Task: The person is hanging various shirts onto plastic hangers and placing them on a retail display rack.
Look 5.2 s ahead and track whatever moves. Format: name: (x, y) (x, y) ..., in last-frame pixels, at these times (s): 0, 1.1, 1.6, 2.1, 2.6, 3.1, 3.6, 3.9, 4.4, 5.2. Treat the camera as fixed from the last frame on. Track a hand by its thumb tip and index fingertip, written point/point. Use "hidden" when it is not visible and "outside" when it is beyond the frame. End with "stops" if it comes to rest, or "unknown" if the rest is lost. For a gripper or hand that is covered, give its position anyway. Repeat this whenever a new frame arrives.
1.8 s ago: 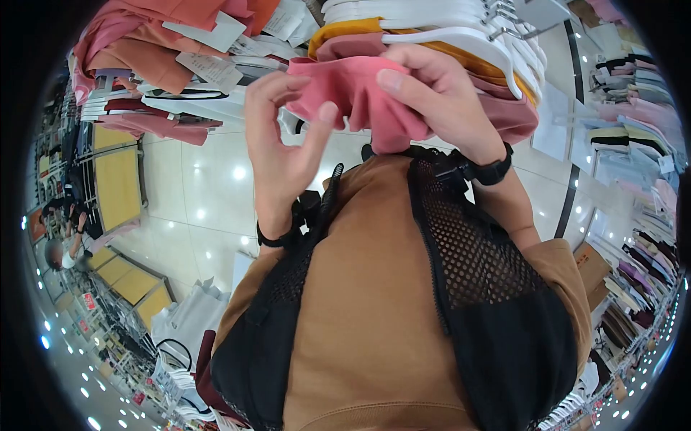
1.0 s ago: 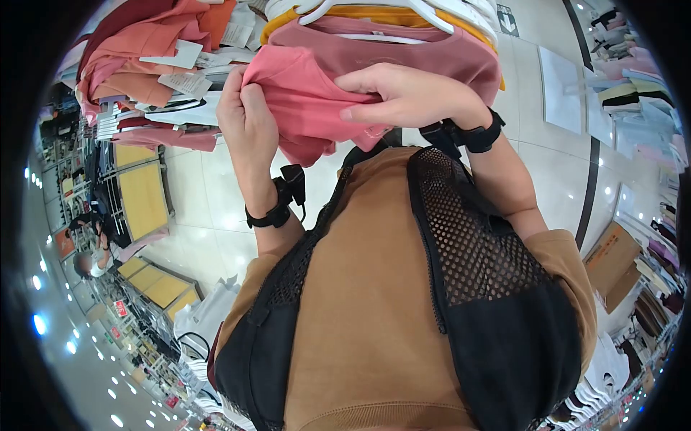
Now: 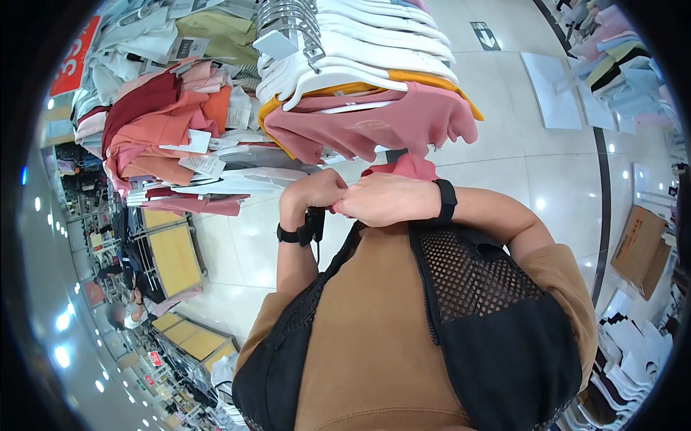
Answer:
bright pink T-shirt: (402, 168) (359, 166) (343, 181) (336, 178) (337, 188) (318, 188) (316, 175) (318, 172) (315, 173) (318, 199)
white plastic hanger: hidden hidden hidden (338, 41) (353, 29) (545, 77) (448, 164) (367, 176) (326, 189) (339, 189)
left hand: (354, 198)/(340, 202) (339, 168)/(340, 159) (294, 177)/(299, 161) (292, 170)/(284, 176) (288, 175)/(284, 191) (268, 169)/(267, 181) (273, 161)/(273, 176) (282, 165)/(279, 174) (300, 178)/(297, 169) (321, 181)/(292, 172)
right hand: (358, 208)/(357, 206) (379, 200)/(375, 189) (376, 57)/(365, 44) (381, 60)/(373, 43) (399, 39)/(390, 18) (597, 128)/(600, 107) (498, 169)/(485, 138) (417, 182)/(392, 158) (353, 189)/(333, 174) (362, 193)/(346, 184)

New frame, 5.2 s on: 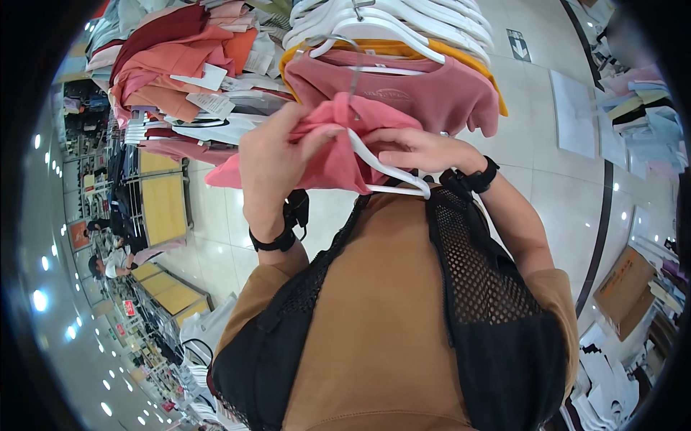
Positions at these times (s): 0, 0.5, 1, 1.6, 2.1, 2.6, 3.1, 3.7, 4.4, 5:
bright pink T-shirt: (329, 151) (295, 160) (315, 138) (360, 149) (369, 146) (378, 150) (370, 144) (381, 130) (390, 130) (394, 138)
white plastic hanger: (354, 145) (288, 131) (296, 109) (369, 120) (370, 127) (378, 120) (355, 96) (416, 64) (426, 62) (391, 77)
left hand: (338, 130)/(309, 116) (190, 120)/(208, 127) (231, 106)/(241, 121) (323, 107)/(327, 123) (350, 142)/(322, 138) (333, 134)/(314, 131) (317, 124)/(294, 128) (277, 141)/(276, 138) (304, 113)/(290, 96) (316, 115)/(298, 115)
right hand: (377, 154)/(360, 144) (387, 142)/(389, 131) (360, 147)/(358, 144) (341, 144)/(360, 111) (360, 136)/(375, 120) (376, 118)/(386, 109) (408, 118)/(421, 113) (455, 93)/(458, 84) (468, 98)/(470, 94) (485, 118)/(485, 110)

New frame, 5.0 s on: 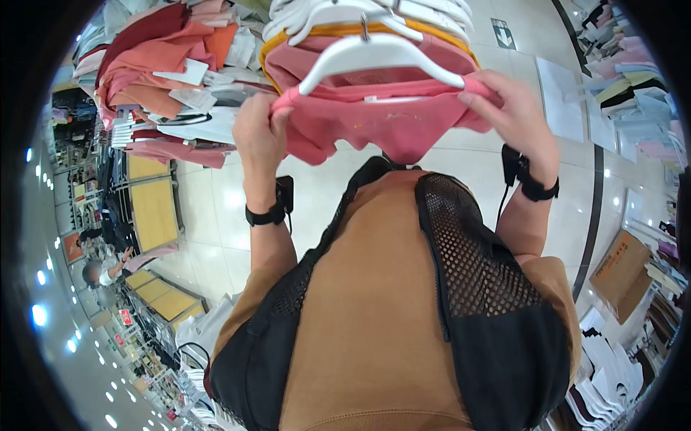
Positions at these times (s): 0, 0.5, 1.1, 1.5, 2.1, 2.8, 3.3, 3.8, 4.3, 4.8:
bright pink T-shirt: (378, 122) (373, 116) (372, 66) (346, 33) (332, 33) (256, 46) stops
white plastic hanger: (369, 54) (368, 84) (385, 47) (361, 19) (333, 14) (348, 16) stops
left hand: (295, 95)/(276, 98) (299, 78)/(289, 62) (332, 3)/outside (326, 2)/outside (321, 31)/outside (311, 46)/(298, 7) (232, 57)/(231, 50) (87, 98)/(81, 99) (98, 79)/(98, 72) (97, 77)/(104, 70)
right hand: (468, 89)/(467, 82) (382, 88)/(381, 76) (397, 49)/(401, 35) (372, 18)/(377, 4) (345, 11)/outside (406, 7)/(410, 2) (279, 60)/(277, 55) (261, 88)/(261, 83) (281, 90)/(281, 85) (284, 94)/(286, 89)

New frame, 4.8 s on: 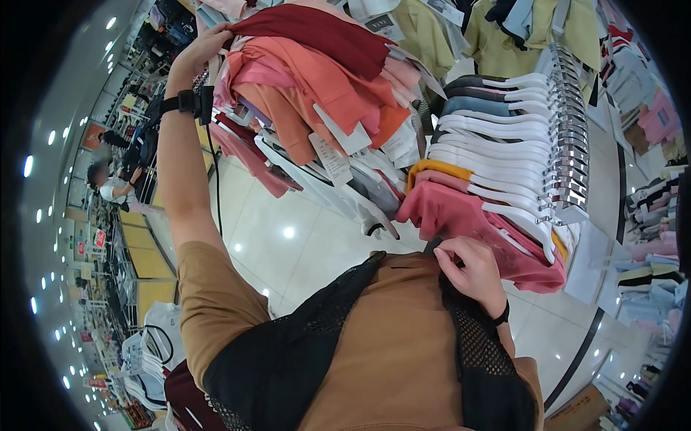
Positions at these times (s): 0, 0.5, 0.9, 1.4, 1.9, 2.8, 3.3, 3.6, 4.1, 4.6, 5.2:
dark red shirt with white trim: (318, 32) (283, 15) (180, 37) (264, 258) (369, 236) (440, 282) (450, 315) (468, 326) (488, 330) (520, 307) (499, 301)
left hand: (230, 29)/(240, 27) outside unknown
right hand: (440, 250)/(445, 248) (445, 247)/(450, 245) (443, 247)/(447, 246) (421, 253)/(421, 225) (410, 253)/(408, 229) (480, 313)/(483, 277) (485, 347)/(494, 331) (512, 336)/(533, 307) (536, 328)/(540, 323) (564, 304)/(561, 301) (590, 299)/(579, 291)

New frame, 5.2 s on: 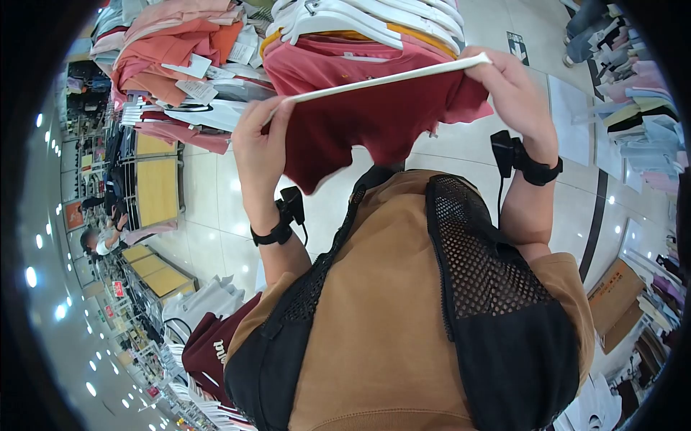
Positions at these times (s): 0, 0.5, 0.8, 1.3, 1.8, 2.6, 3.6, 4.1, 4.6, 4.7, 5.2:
dark red shirt with white trim: (367, 119) (389, 133) (339, 146) (354, 166) (348, 126) (374, 137) (335, 153) (317, 158) (305, 158) (310, 153) (330, 140)
white plastic hanger: hidden hidden hidden hidden hidden hidden outside outside (555, 40) (570, 71) (417, 122)
left hand: (296, 103)/(294, 100) (336, 129)/(360, 144) (327, 124)/(347, 121) (328, 166)/(326, 153) (278, 105)/(279, 113) (329, 138)/(334, 127) (307, 157)/(317, 131) (295, 143)/(287, 135) (281, 127)/(272, 147) (284, 123)/(273, 145) (293, 109)/(303, 121)
right hand: (472, 55)/(455, 56) (341, 176)/(351, 170) (356, 154)/(358, 157) (389, 156)/(374, 146) (422, 100)/(444, 105) (424, 117)/(436, 118) (362, 7)/outside outside (605, 87)/(617, 64) (605, 111)/(617, 87) (439, 139)/(438, 121)

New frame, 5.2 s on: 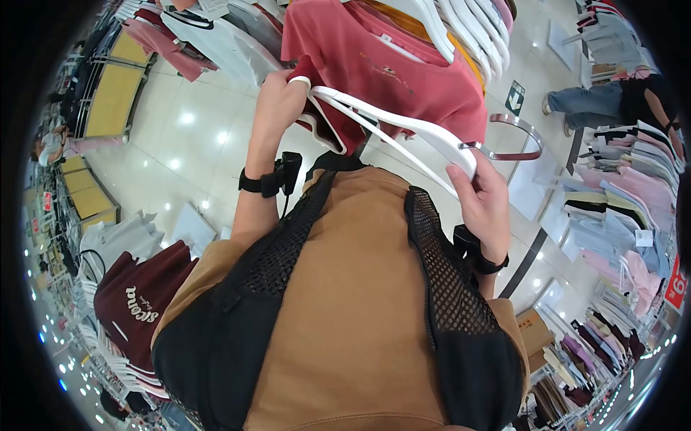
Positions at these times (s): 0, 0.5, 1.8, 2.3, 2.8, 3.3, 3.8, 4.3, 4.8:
dark red shirt with white trim: (326, 113) (309, 108) (363, 114) (341, 125) (320, 118) (347, 124) (343, 118) (326, 111) (364, 132)
white plastic hanger: (432, 140) (416, 161) (436, 137) (386, 111) (324, 83) (375, 108) (374, 111) (385, 109) (382, 93)
left hand: (306, 66)/(306, 82) (274, 75)/(281, 77) (395, 126)/(398, 86) (363, 121)/(335, 104) (293, 79)/(272, 80) (332, 91)/(321, 94) (287, 64)/(281, 81) (249, 49)/(257, 77) (337, 96)/(310, 89)
right hand: (446, 165)/(451, 148) (428, 183)/(430, 171) (421, 141)/(412, 130) (424, 131)/(395, 126) (403, 141)/(407, 134) (372, 136)/(378, 127) (387, 125)/(399, 101) (400, 126)/(403, 103) (411, 132)/(415, 97)

